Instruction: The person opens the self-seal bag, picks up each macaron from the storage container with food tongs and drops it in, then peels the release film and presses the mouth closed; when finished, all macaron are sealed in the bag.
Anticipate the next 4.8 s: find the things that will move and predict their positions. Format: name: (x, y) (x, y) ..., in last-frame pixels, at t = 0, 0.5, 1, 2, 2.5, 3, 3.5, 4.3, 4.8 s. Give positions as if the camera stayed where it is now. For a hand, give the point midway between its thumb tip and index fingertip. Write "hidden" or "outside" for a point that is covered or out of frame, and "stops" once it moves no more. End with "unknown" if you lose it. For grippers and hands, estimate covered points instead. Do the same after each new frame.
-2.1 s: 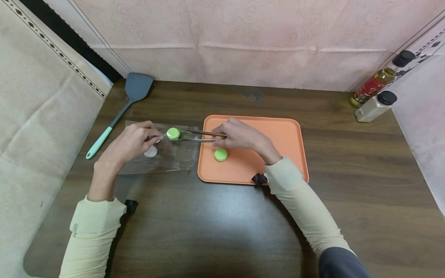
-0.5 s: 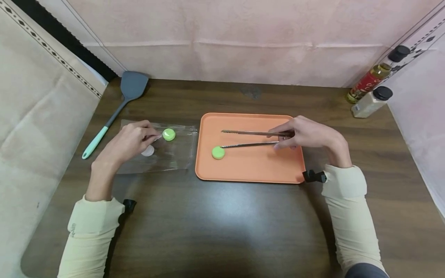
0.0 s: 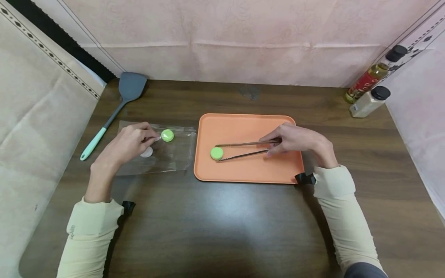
metal food tongs: (250, 148) (245, 150) (221, 147) (189, 150) (226, 150) (329, 145) (323, 152) (331, 157) (331, 157)
green macaron: (217, 153) (214, 154) (189, 147) (160, 148) stops
left hand: (156, 140) (156, 140) (155, 140) (155, 140) (155, 139) (157, 140) (158, 142) (170, 128) (179, 131)
right hand: (260, 152) (255, 154) (231, 154) (199, 157) (245, 158) (329, 154) (325, 164) (291, 157) (166, 179)

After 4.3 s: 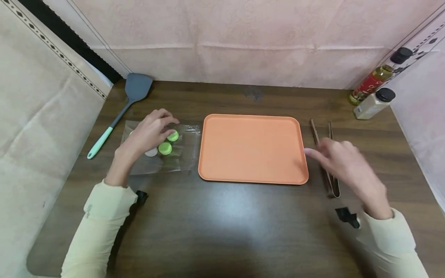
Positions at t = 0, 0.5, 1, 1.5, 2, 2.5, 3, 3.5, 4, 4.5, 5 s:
clear self-seal bag: (160, 148) (159, 148) (159, 148) (163, 179) (206, 198) (241, 198) (258, 194) (268, 184) (269, 178) (260, 190) (259, 191)
green macaron: (173, 136) (173, 136) (173, 138) (169, 162) (197, 197) (232, 216) (254, 212) (257, 204) stops
green macaron: (165, 148) (165, 148) (165, 148) (177, 175) (209, 191) (253, 204) (273, 201) (276, 196) (277, 193) (270, 198) (270, 197)
left hand: (175, 128) (183, 131) (179, 128) (175, 142) (188, 161) (215, 181) (231, 188) (244, 166) (249, 159) (242, 162) (237, 171)
right hand: (295, 158) (170, 178) (164, 171) (191, 196) (240, 198) (284, 193) (306, 192) (316, 187) (308, 149) (239, 156) (238, 158)

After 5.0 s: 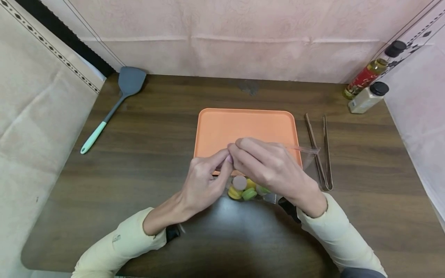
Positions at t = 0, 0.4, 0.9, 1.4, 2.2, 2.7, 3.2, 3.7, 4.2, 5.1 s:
clear self-seal bag: (252, 184) (250, 183) (250, 183) (250, 184) (255, 170) (257, 168) stops
green macaron: (263, 189) (261, 190) hidden hidden (263, 183) (263, 183) (264, 182) stops
thin release film strip: hidden hidden hidden hidden (262, 141) (300, 133) (324, 127) (335, 126) (330, 145) (363, 154)
left hand: (231, 165) (232, 163) (231, 161) (235, 159) (236, 149) stops
right hand: (230, 152) (231, 150) (230, 150) (232, 149) (272, 131) (320, 120) (349, 112) (366, 109) (344, 123) (323, 144)

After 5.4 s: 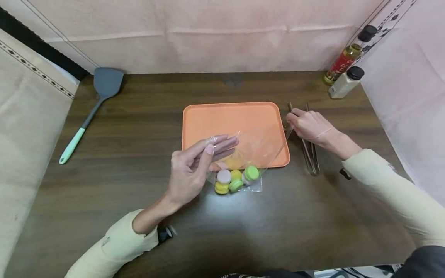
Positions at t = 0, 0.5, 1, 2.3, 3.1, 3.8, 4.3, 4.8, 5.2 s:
thin release film strip: (321, 134) (316, 131) (318, 134) hidden (291, 130) (289, 127) (288, 124) stops
right hand: (291, 122) (281, 116) (283, 117) (283, 138) (294, 130) (294, 118) (294, 118) (290, 117) (286, 117)

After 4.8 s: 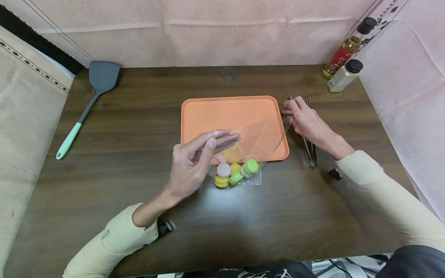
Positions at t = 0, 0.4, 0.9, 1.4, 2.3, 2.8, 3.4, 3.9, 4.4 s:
thin release film strip: (286, 117) (285, 117) (286, 119) (286, 112) (289, 125) (288, 123) (289, 124) (288, 126) (286, 108)
right hand: (288, 111) (285, 111) (280, 116) (288, 119) (284, 134) (284, 128) (287, 129) (284, 141) (285, 116)

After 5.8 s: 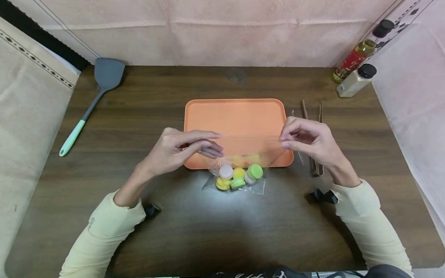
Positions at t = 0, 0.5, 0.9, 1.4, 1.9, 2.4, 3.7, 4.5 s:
clear self-seal bag: (243, 164) (242, 166) (242, 167) (242, 166) (241, 169) (240, 170) (240, 168) (173, 164)
green macaron: (238, 184) (238, 184) (237, 186) (238, 186) (238, 185) (238, 186) (238, 187) (177, 183)
green macaron: (255, 172) (256, 173) (257, 174) (257, 174) (257, 174) (257, 174) (256, 174) (196, 171)
left hand: (214, 143) (212, 148) (210, 153) (221, 151) (223, 142) (222, 141) (220, 145) (133, 146)
right hand: (279, 142) (281, 147) (284, 149) (292, 149) (243, 150) (237, 154) (276, 152) (212, 143)

